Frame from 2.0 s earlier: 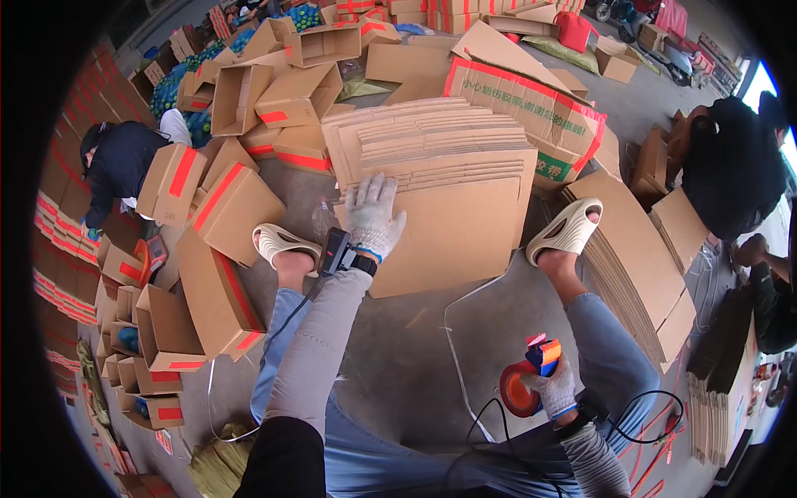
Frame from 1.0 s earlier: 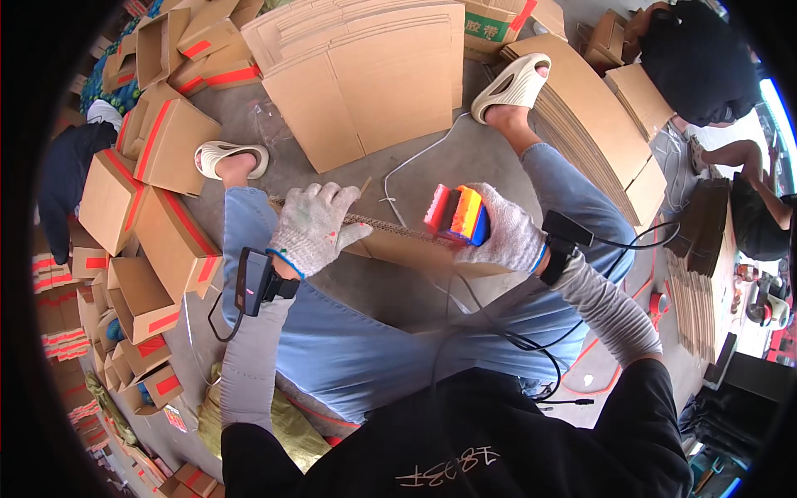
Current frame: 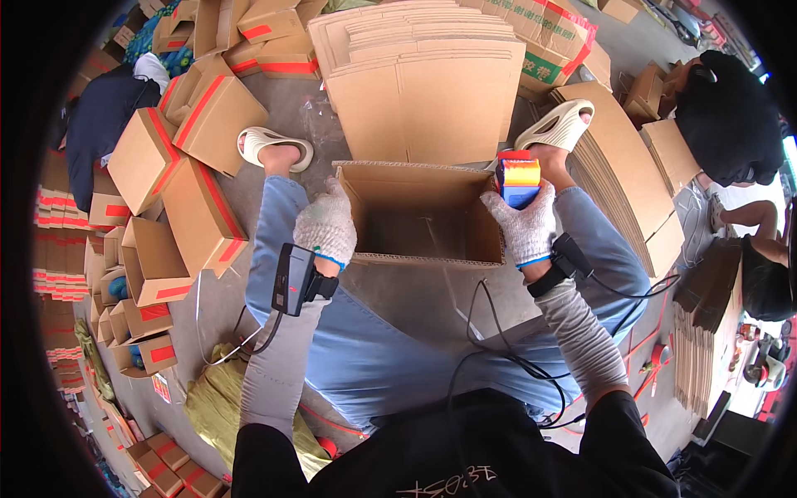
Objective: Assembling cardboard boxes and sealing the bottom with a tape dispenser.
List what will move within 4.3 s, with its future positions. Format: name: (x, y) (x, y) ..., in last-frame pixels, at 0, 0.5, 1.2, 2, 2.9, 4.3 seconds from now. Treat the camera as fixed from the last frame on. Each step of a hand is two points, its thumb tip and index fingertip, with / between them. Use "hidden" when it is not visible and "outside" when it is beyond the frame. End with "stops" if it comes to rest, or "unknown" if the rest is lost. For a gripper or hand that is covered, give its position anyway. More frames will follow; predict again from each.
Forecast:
tape dispenser with red tape: (517, 178) (509, 223) (499, 224) (494, 288) (484, 210) (470, 223)
brown cardboard box: (418, 214) (434, 226) (448, 234) (450, 221) (441, 227) (460, 242)
left hand: (336, 214)/(331, 180) (364, 215)/(369, 178) (451, 262)/(430, 237) (451, 187)/(441, 139) (412, 201)/(433, 197) (430, 203)/(417, 166)
right hand: (491, 195)/(532, 179) (510, 243)/(526, 191) (507, 235)/(528, 192) (499, 313)/(506, 264) (493, 238)/(497, 189) (464, 226)/(455, 186)

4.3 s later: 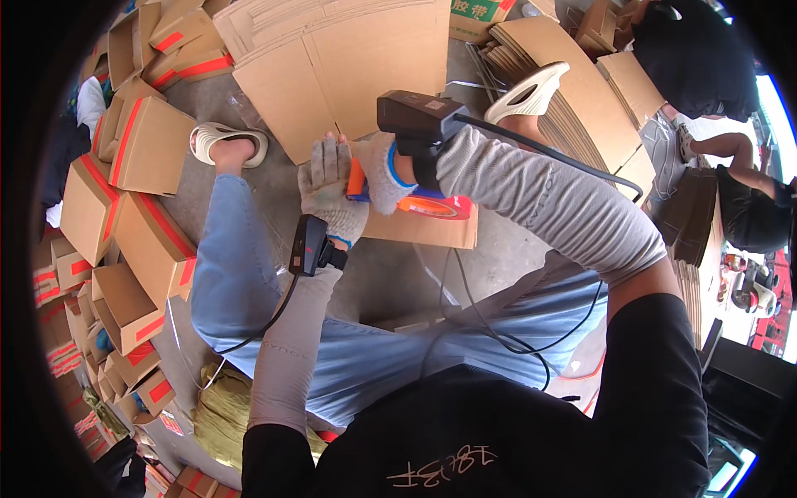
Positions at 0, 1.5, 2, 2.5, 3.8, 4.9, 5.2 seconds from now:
tape dispenser with red tape: (405, 193) (214, 85) (480, 234) (520, 174) (523, 156) (454, 195) (452, 204)
brown cardboard box: (405, 209) (152, 94) (97, 135) stops
brown cardboard box: (342, 75) (342, 75) (347, 74) (368, 120) (399, 184) (371, 192) (383, 196)
right hand: (397, 199)/(382, 155) (187, 99)/(231, 36) (468, 251)/(491, 203) (501, 192)/(541, 158) (488, 173)/(524, 151) (463, 224)/(472, 152) (458, 248)/(458, 179)

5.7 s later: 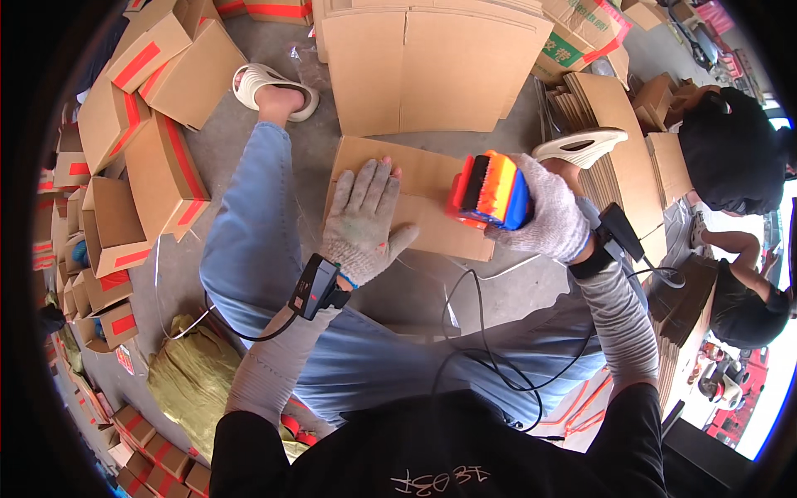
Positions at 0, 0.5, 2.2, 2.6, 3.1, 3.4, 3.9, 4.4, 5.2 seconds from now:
tape dispenser with red tape: (489, 192) (459, 191) (506, 238) (518, 241) (496, 73) hidden (525, 250) (536, 241) (498, 234)
brown cardboard box: (411, 199) (389, 198) (428, 217) (447, 211) (329, 26) hidden hidden hidden hidden
brown cardboard box: (426, 75) (426, 75) (426, 75) (426, 75) (426, 75) (426, 75) (433, 70) (474, 144) (411, 237)
left hand: (410, 227)/(392, 171) (425, 171)/(437, 164) (384, 173)/(371, 132) (398, 181)/(367, 143) (190, 55)/(150, 28) unknown
right hand: (491, 235)/(502, 158) (463, 227)/(464, 163) (503, 249)/(507, 220) (489, 236)/(496, 221) (479, 63)/(530, 53) unknown

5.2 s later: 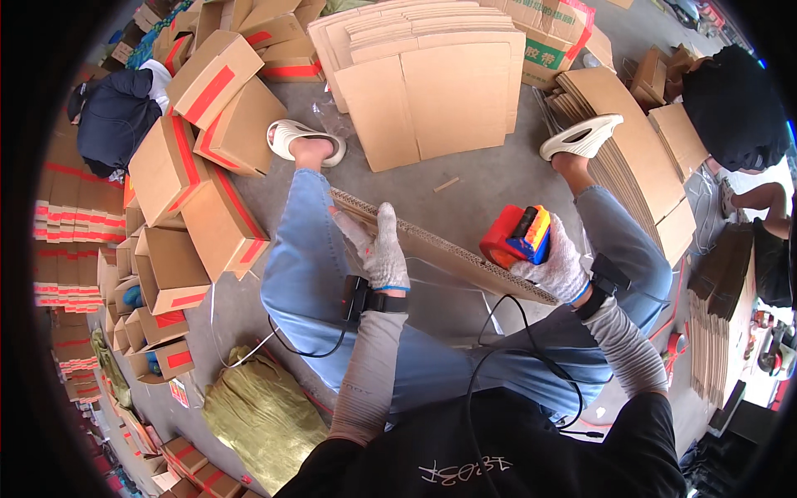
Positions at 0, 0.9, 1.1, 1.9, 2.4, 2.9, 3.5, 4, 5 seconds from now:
tape dispenser with red tape: (517, 237) (536, 189) (578, 201) (488, 191) (496, 233) (501, 212) (462, 189) (409, 185) (447, 198)
brown cardboard box: (442, 251) (433, 198) (452, 195) (436, 198) (440, 197) (430, 210) (403, 206) (415, 219) (411, 220)
left hand: (386, 207)/(333, 204) (356, 212)/(348, 169) (370, 204)/(362, 161) (425, 224)/(399, 221) (415, 170)/(400, 136) (420, 231)/(400, 192) (421, 179)/(437, 175) (330, 204)/(340, 203) (358, 198)/(357, 196)
right hand: (509, 271)/(528, 219) (516, 199)/(553, 183) (565, 207)/(591, 183) (494, 217)/(504, 169) (497, 268)/(501, 208) (505, 247)/(508, 186) (470, 222)/(465, 167) (434, 208)/(420, 162) (479, 184)/(460, 165)

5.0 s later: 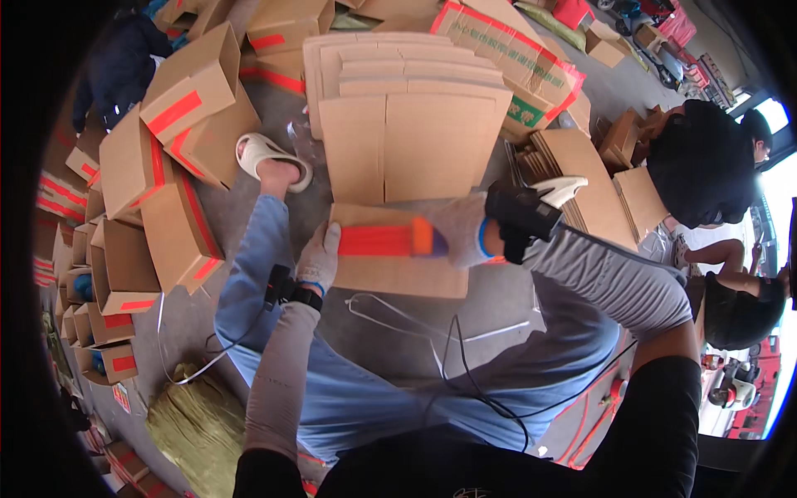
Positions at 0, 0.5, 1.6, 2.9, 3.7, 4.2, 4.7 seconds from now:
tape dispenser with red tape: (436, 238) (515, 283) (484, 59) (548, 288) (562, 269) (567, 247) (562, 219)
brown cardboard box: (396, 251) (420, 258) outside (214, 12) stops
brown cardboard box: (408, 147) (408, 147) (408, 147) (448, 144) (486, 219) (482, 291) (480, 284)
left hand: (350, 218)/(346, 214) (361, 217)/(355, 216) (188, 56)/(133, 51) (413, 124)/(418, 82) (420, 248)/(436, 219) (476, 360)/(480, 313) (433, 338)/(445, 306)
right hand: (471, 231)/(456, 208) (512, 292)/(511, 266) (473, 69)/(529, 57) (532, 302)/(562, 276) (555, 261)/(583, 264) (545, 237)/(569, 250) (552, 237)/(587, 224)

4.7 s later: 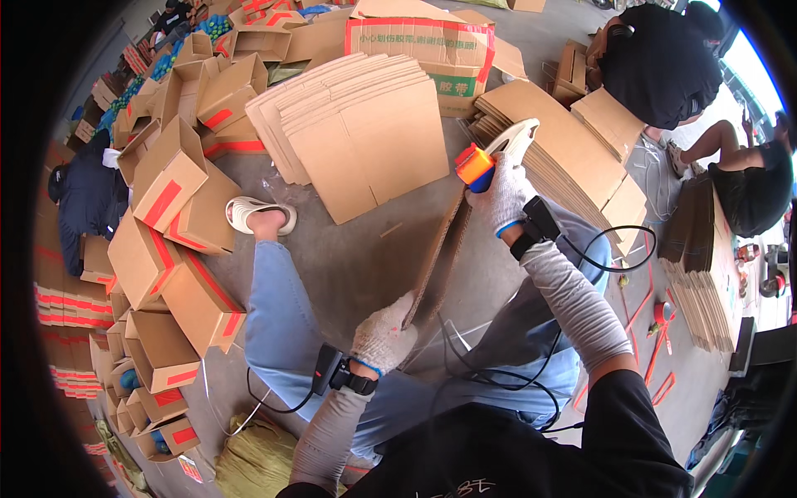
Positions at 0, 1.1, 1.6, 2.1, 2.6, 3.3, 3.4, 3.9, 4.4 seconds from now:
tape dispenser with red tape: (476, 168) (483, 195) (440, 212) (403, 249) (456, 252) (448, 255) (440, 227) (407, 242) (385, 243)
brown cardboard box: (440, 261) (393, 253) (371, 266) (389, 262) (386, 263) (395, 264) (397, 263) (371, 267) (372, 267)
left hand: (409, 324)/(409, 292) (326, 299)/(298, 258) (313, 296)/(307, 265) (371, 287)/(347, 269) (364, 266)/(359, 257) (377, 269)/(358, 237) (375, 263)/(356, 234) (376, 240)/(391, 233) (310, 268)/(321, 266)
right hand: (476, 189)/(501, 159) (468, 225)/(491, 200) (430, 231)/(463, 202) (417, 271)/(413, 221) (470, 276)/(466, 220) (459, 288)/(450, 227) (451, 261)/(436, 203) (417, 266)/(405, 219) (406, 263)/(388, 224)

